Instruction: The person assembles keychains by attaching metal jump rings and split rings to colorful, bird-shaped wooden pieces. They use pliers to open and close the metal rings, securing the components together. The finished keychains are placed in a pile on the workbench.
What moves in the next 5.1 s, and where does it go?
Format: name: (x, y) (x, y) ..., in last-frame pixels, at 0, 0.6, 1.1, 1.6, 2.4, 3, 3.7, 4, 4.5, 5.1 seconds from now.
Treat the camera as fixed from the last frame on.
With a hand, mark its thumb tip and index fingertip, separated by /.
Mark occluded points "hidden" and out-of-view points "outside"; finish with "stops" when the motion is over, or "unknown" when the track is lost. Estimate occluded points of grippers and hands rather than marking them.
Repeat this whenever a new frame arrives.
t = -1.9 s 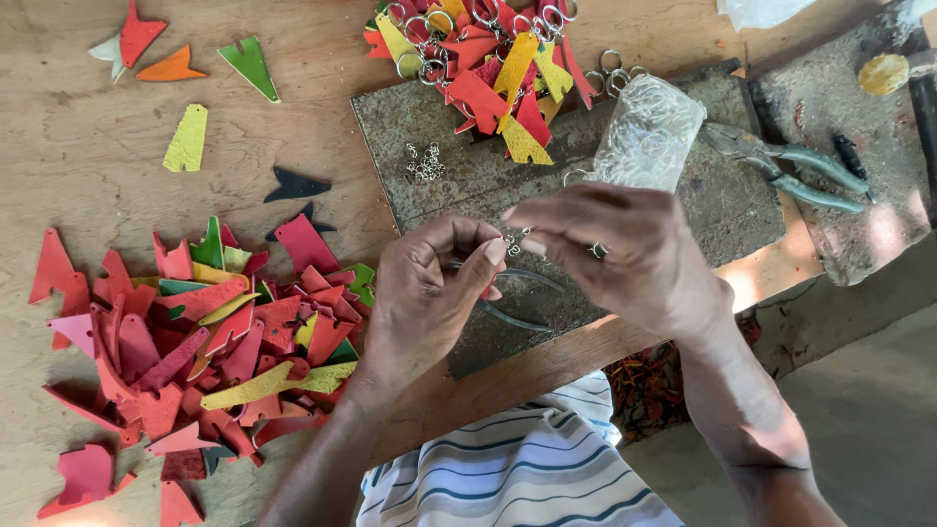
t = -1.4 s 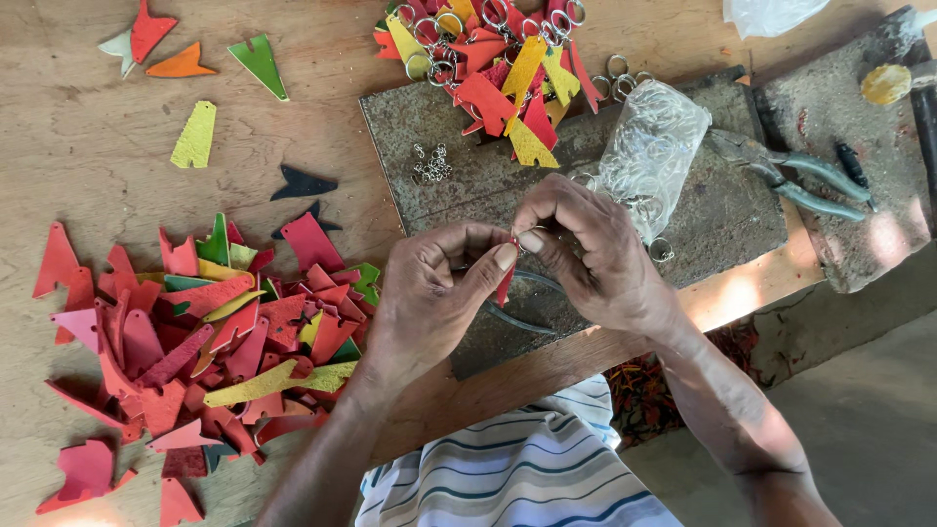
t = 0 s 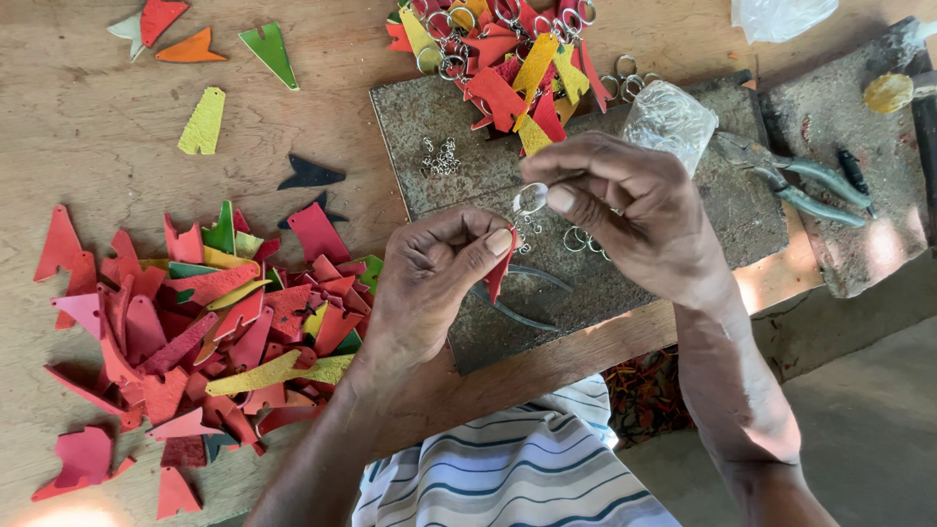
red bird-shaped keychain piece with metal ring: (498, 272) (502, 280) (485, 218) (475, 213) hidden hidden hidden hidden hidden (498, 233)
slip-joint pliers with dark teal handles: (521, 294) (521, 294) (486, 285) (525, 274) (545, 310) (541, 305) (557, 306) (564, 302) (572, 284) (555, 267)
left hand: (498, 237)/(512, 245) (513, 249)/(525, 245) (484, 227)/(492, 209) (470, 224)/(474, 194) (454, 258)/(496, 221) (453, 262)/(490, 221) (468, 272)/(506, 226) (473, 279)/(512, 228) (487, 282)/(506, 243) (491, 241)/(500, 219)
right hand: (550, 197)/(537, 169) (519, 236)/(525, 220) (497, 322)/(496, 258) (519, 292)/(524, 266) (565, 320)/(513, 338) (565, 317)/(533, 349) (577, 323)/(535, 335) (577, 314)/(549, 337) (591, 300)/(586, 322) (556, 289)/(537, 293)

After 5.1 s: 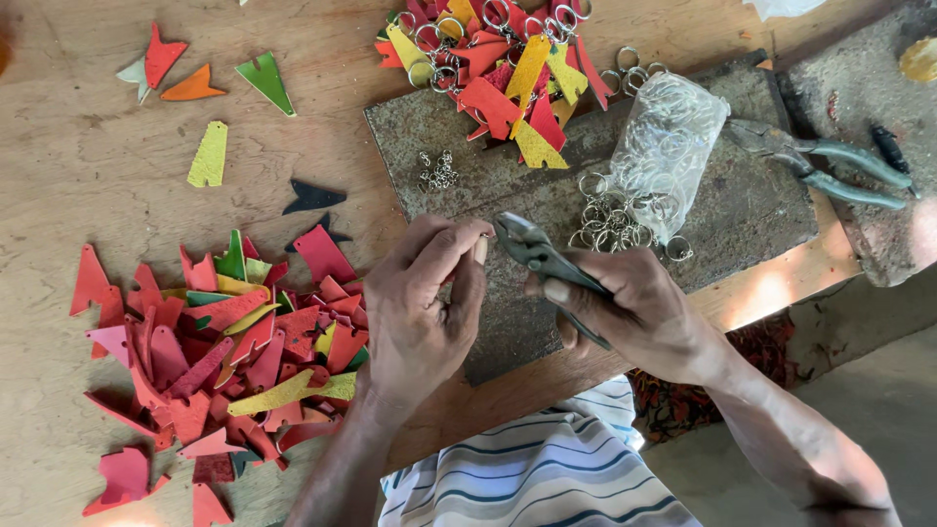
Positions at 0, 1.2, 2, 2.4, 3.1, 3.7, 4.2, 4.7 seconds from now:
red bird-shaped keychain piece with metal ring: (485, 237) hidden hidden hidden hidden hidden (508, 246) (534, 267)
slip-joint pliers with dark teal handles: (550, 266) (577, 291) (577, 286) (580, 288) (577, 293) (591, 231) (577, 182) (543, 183)
left hand: (479, 245)/(485, 223) (484, 289)/(501, 238) (488, 280)/(500, 234) (485, 286)/(501, 234) (493, 289)/(506, 246) (493, 252)/(500, 235) (506, 265)/(512, 230) (526, 285)/(531, 256)
right hand: (551, 290)/(534, 294) (590, 303)/(566, 333) (592, 300)/(576, 328) (589, 303)/(597, 340) (592, 310)/(583, 340) (580, 299)/(578, 280) (520, 247)/(540, 223) (553, 264)/(546, 243)

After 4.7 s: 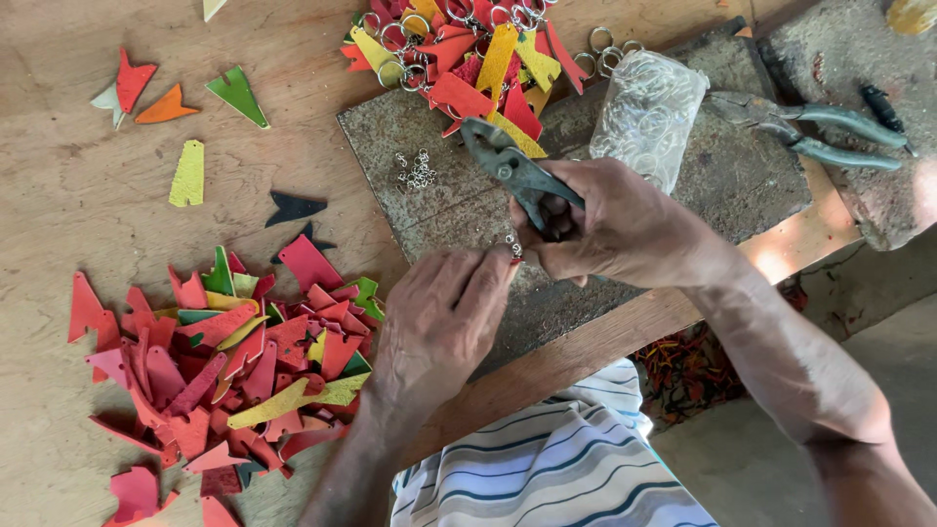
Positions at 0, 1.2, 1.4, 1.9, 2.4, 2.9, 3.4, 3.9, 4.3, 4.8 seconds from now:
red bird-shaped keychain piece with metal ring: (514, 261) (486, 295) (487, 298) (488, 301) (485, 299) (488, 295) (457, 272) (474, 267) (493, 266) (476, 253)
slip-joint pliers with dark teal handles: (518, 176) (526, 266) (523, 267) (522, 268) (519, 272) (518, 270) (512, 308) (508, 289) (522, 309) (522, 309)
left hand: (508, 279)/(508, 250) (485, 301)/(467, 285) (484, 303)/(470, 286) (487, 305)/(472, 293) (485, 304)/(469, 292) (486, 300)/(470, 287) (457, 273)/(442, 269) (472, 270)/(464, 259) (491, 276)/(482, 260) (476, 264)/(480, 243)
right hand: (534, 256)/(526, 235) (505, 235)/(521, 214) (501, 237)/(516, 215) (501, 235)/(510, 221) (498, 243)/(505, 235) (495, 239)/(505, 235) (522, 323)/(515, 286) (527, 326)/(514, 267) (541, 272)/(518, 243) (518, 263)/(506, 230)

